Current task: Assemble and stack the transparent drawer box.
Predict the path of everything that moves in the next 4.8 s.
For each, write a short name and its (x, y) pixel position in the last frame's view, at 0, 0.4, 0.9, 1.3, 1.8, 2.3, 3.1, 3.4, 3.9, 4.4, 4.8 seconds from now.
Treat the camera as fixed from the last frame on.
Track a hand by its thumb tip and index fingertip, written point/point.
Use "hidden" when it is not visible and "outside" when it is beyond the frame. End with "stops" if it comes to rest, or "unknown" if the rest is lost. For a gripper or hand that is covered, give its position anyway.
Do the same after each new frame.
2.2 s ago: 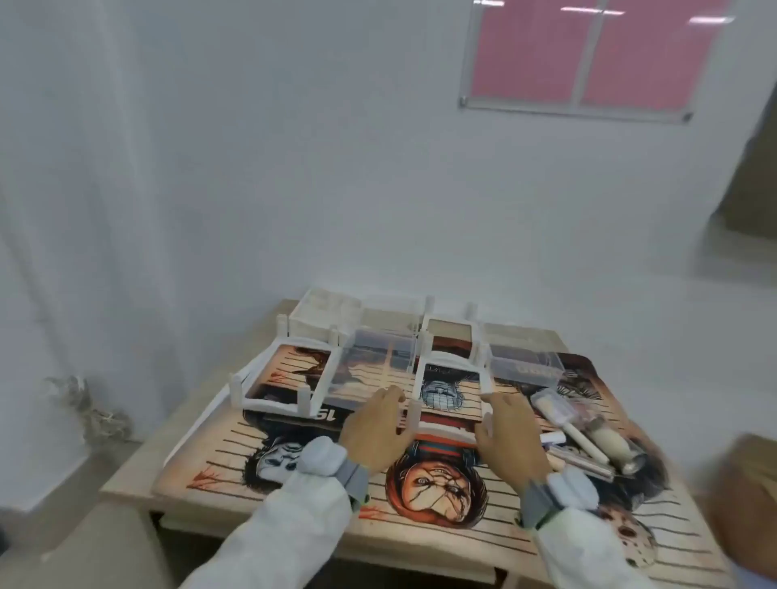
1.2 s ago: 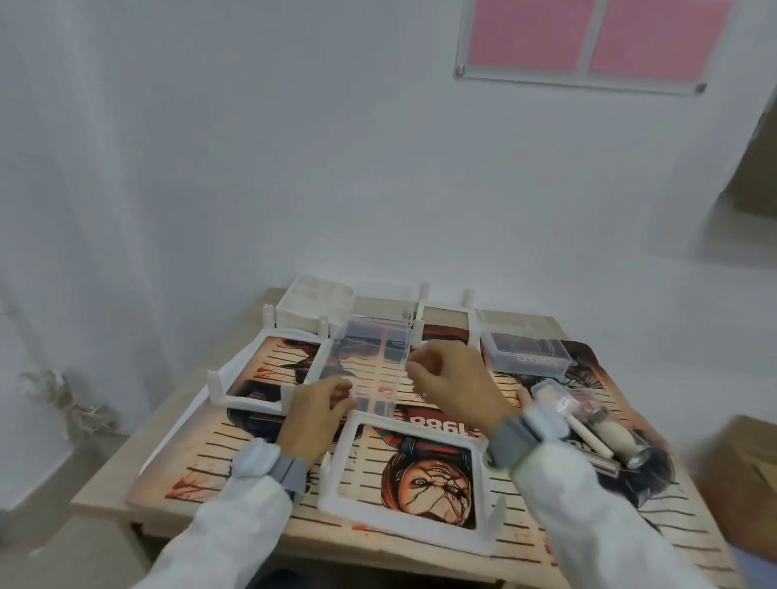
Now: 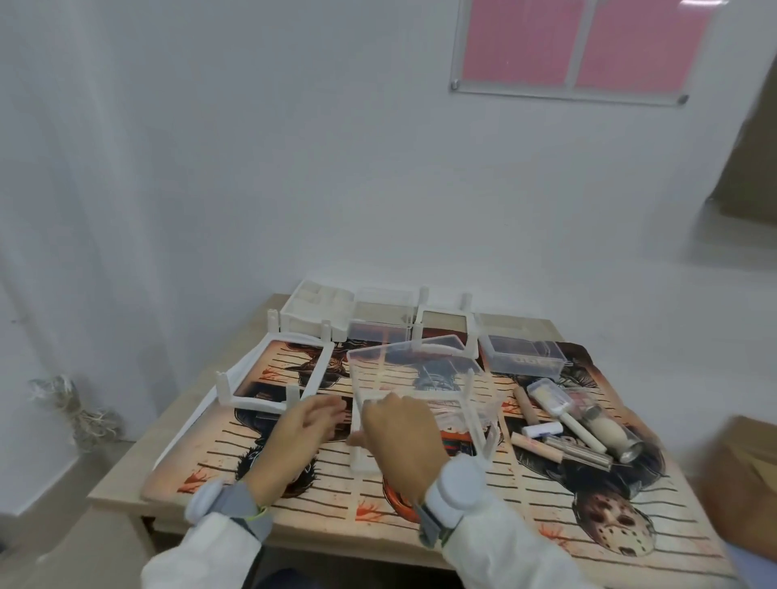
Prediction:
clear plastic drawer: (419, 389) (424, 389) (435, 401) (425, 420) (420, 429) (424, 431) (423, 446) stops
white plastic drawer frame: (278, 370) (278, 370) (278, 370) (278, 370) (278, 370) (278, 370) (414, 364) (430, 380) (424, 381) (421, 404) (421, 407)
left hand: (338, 416)/(345, 399) (358, 385)/(365, 388) (365, 384)/(359, 414) (365, 384)/(354, 413) (366, 402)/(363, 406) (333, 381)/(311, 382) (331, 367)/(329, 376) (354, 377)/(351, 388) (357, 334)/(366, 337) (367, 362)/(361, 351) (363, 360)/(357, 355)
right hand: (347, 427)/(373, 415) (351, 469)/(364, 450) (487, 363)/(501, 392) (486, 402)/(491, 415) (470, 401)/(473, 421) (470, 397)/(482, 431) (506, 321)/(484, 330) (510, 323)/(486, 331) (482, 353)/(475, 370) (479, 366)/(481, 389) (475, 366)/(472, 381)

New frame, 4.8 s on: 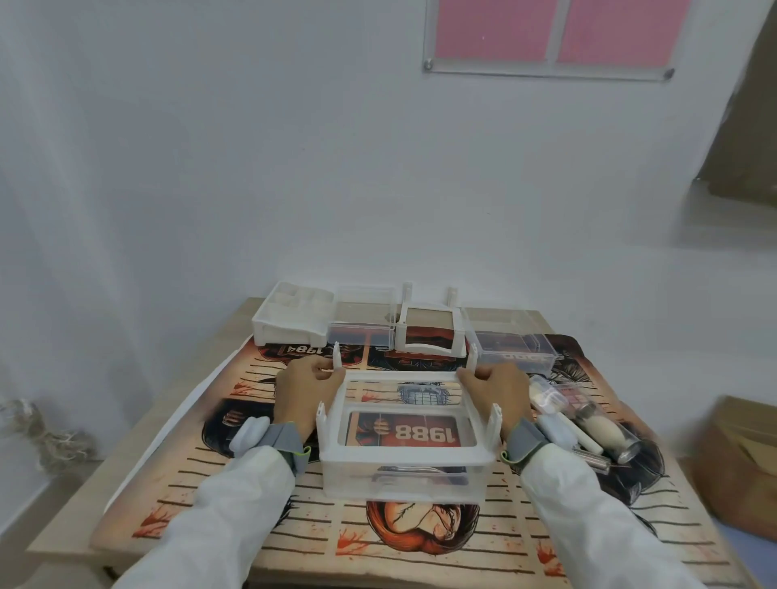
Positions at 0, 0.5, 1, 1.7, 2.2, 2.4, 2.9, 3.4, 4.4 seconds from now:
white plastic drawer frame: (407, 415) (405, 422) (404, 419) (405, 423) (404, 420) (404, 425) (399, 437) stops
clear plastic drawer: (510, 340) (510, 340) (510, 340) (510, 340) (510, 340) (510, 340) (508, 326) (430, 311) (411, 398)
left hand: (341, 371)/(334, 364) (341, 378)/(336, 372) (331, 365)/(334, 366) (337, 422)/(350, 407) (342, 403)/(340, 390) (344, 395)/(341, 388) (326, 375)/(325, 370) (392, 315)/(379, 328) (350, 343)/(347, 357)
right hand: (461, 370)/(459, 386) (462, 380)/(462, 394) (469, 354)/(485, 406) (488, 414)/(460, 427) (472, 407)/(473, 415) (506, 360)/(505, 362) (507, 360)/(491, 333) (418, 361)/(391, 350) (472, 336)/(477, 377)

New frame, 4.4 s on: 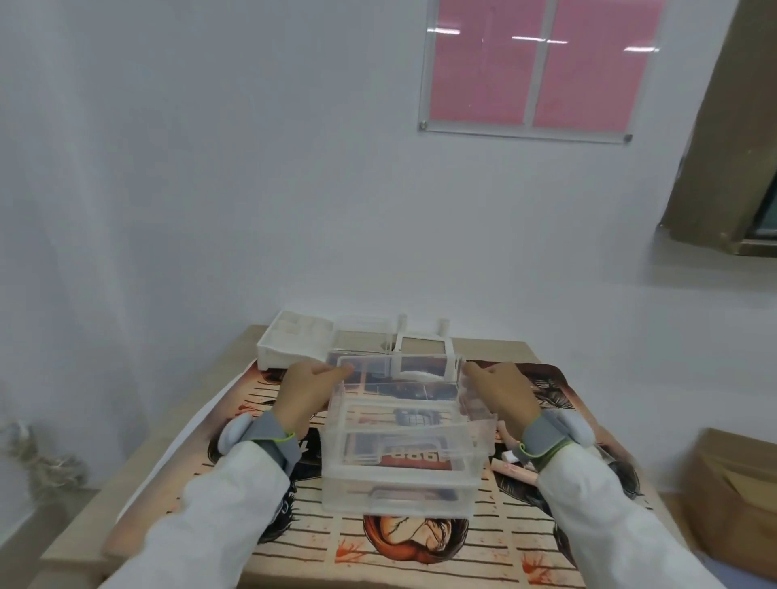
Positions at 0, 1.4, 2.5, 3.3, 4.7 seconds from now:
clear plastic drawer: (407, 410) (395, 422) (392, 444) stops
white plastic drawer frame: (422, 353) (422, 353) (432, 336) (395, 384) (396, 396)
left hand: (352, 365)/(348, 379) (341, 369)/(344, 385) (362, 326)/(353, 328) (337, 338)/(340, 349) (345, 354)/(340, 372)
right hand: (461, 360)/(466, 398) (467, 366)/(461, 380) (372, 373)/(382, 385) (458, 346)/(459, 342) (453, 359)/(461, 389)

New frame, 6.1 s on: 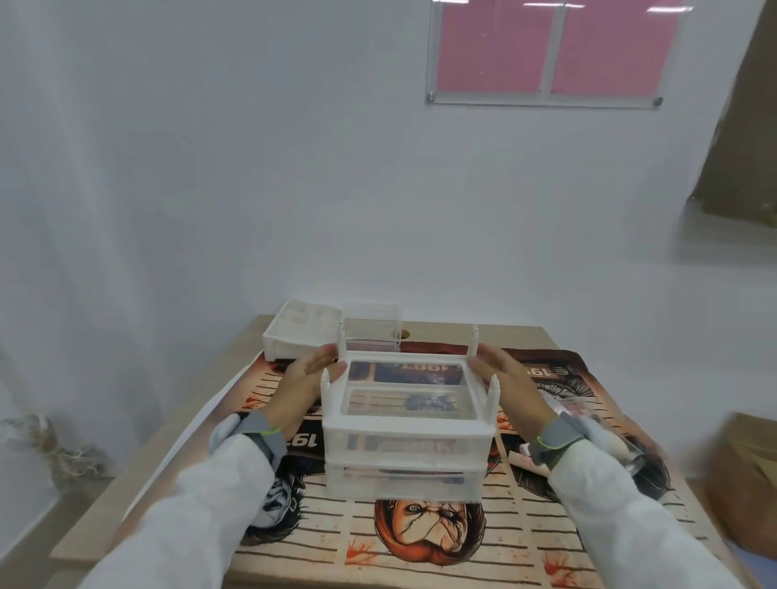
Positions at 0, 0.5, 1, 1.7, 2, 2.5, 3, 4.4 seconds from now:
clear plastic drawer: (370, 329) (370, 329) (373, 328) (404, 293) (425, 341) (411, 365) (409, 377) (409, 399)
white compartment tray: (302, 328) (302, 328) (302, 328) (302, 328) (302, 328) (302, 328) (302, 328) (304, 292)
left hand: (345, 363)/(341, 347) (330, 359)/(335, 352) (350, 345)/(351, 342) (320, 306)/(326, 305) (329, 321)/(355, 317) (333, 326)/(354, 335) (339, 351)/(343, 348) (308, 308)/(301, 308)
right hand: (467, 358)/(471, 348) (498, 345)/(472, 347) (498, 342)/(471, 361) (516, 263)/(480, 281) (489, 295)/(478, 313) (473, 331)/(463, 348) (470, 348)/(459, 356) (511, 311)/(488, 331)

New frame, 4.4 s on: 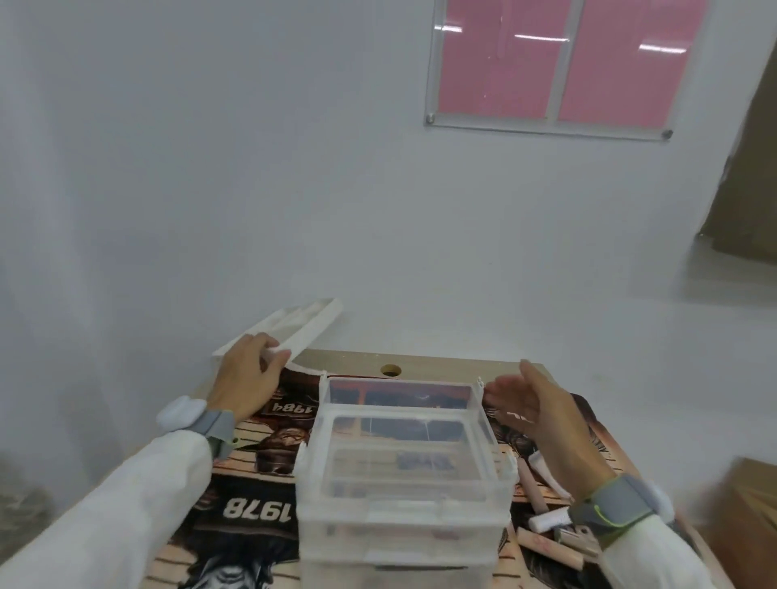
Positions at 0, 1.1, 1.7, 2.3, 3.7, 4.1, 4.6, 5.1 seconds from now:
white plastic drawer frame: outside outside outside outside outside outside outside (397, 532)
clear plastic drawer: (398, 576) (398, 576) (398, 576) (398, 576) (397, 588) outside outside (397, 514)
white plastic drawer frame: (399, 554) (399, 554) (399, 554) (399, 554) (399, 551) (400, 552) (398, 558) (398, 488)
clear plastic drawer: (401, 536) (401, 536) (401, 536) (401, 536) (399, 530) (400, 532) (399, 536) (400, 469)
white plastic drawer frame: (403, 480) (403, 480) (403, 480) (403, 480) (403, 514) (404, 512) (403, 515) (402, 448)
clear plastic drawer: (403, 452) (403, 452) (403, 452) (403, 452) (403, 480) (403, 482) (403, 487) (403, 427)
white compartment tray: (284, 330) (398, 386) (407, 386) (409, 392) (406, 404) (407, 402) (408, 405) (407, 350)
left hand: (287, 350)/(279, 349) (310, 347)/(335, 349) (324, 352)/(345, 347) (325, 342)/(323, 363) (311, 409)/(331, 404) (313, 427)/(321, 408) (292, 423)/(344, 422) (321, 369)/(359, 378)
right hand: (521, 364)/(494, 384) (481, 369)/(475, 363) (491, 364)/(478, 377) (491, 342)/(492, 381) (515, 410)/(473, 405) (511, 425)/(465, 425) (520, 436)/(465, 432) (500, 382)/(458, 382)

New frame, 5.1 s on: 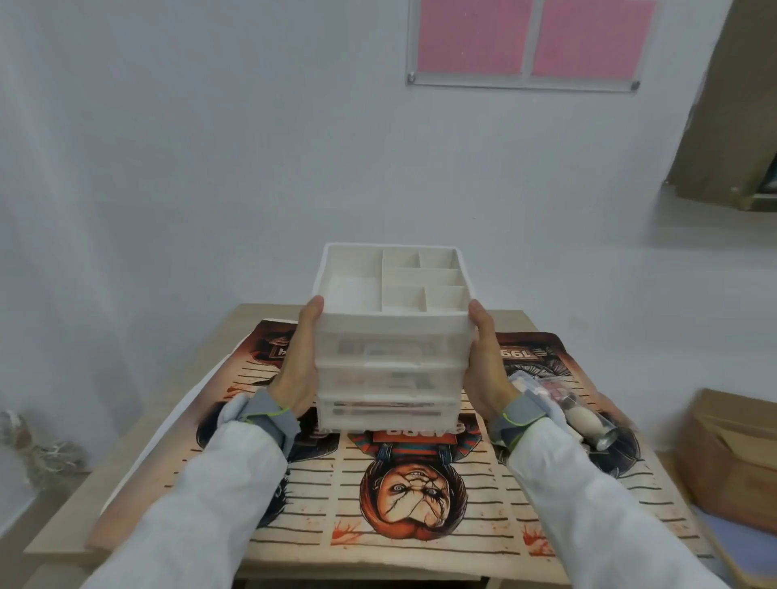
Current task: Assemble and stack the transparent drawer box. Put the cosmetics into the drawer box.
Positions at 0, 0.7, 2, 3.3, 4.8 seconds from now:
white plastic drawer frame: (388, 426) (387, 409) stops
clear plastic drawer: (388, 414) (386, 399) (389, 435) stops
metallic cosmetic tube: (564, 447) (564, 447) hidden (501, 407) (377, 421)
left hand: (320, 298)/(353, 309) (338, 416)/(325, 388) (352, 453)/(342, 415) (344, 452)/(332, 412) (345, 451)/(333, 411)
right hand: (470, 304)/(437, 311) (447, 387)/(448, 382) (482, 410)/(490, 390) (501, 406)/(511, 411) (499, 403)/(500, 380)

